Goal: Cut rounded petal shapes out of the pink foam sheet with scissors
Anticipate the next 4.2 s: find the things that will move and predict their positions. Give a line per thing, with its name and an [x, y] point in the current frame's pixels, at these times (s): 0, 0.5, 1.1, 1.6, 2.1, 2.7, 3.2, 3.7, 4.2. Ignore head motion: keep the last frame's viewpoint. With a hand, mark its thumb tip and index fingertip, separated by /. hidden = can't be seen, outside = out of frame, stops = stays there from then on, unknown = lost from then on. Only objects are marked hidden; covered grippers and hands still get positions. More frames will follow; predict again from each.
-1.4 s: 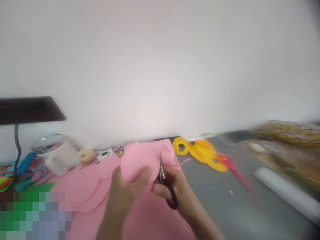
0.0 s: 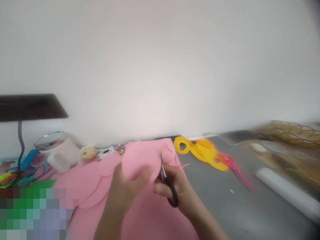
right hand: [154, 190]/[162, 186] [154, 188]/[157, 187] [147, 190]/[160, 183] [151, 188]/[157, 185] [152, 186]/[157, 185] [147, 189]/[160, 182] [148, 189]/[160, 183] [151, 192]/[159, 181] [154, 193]/[159, 182]

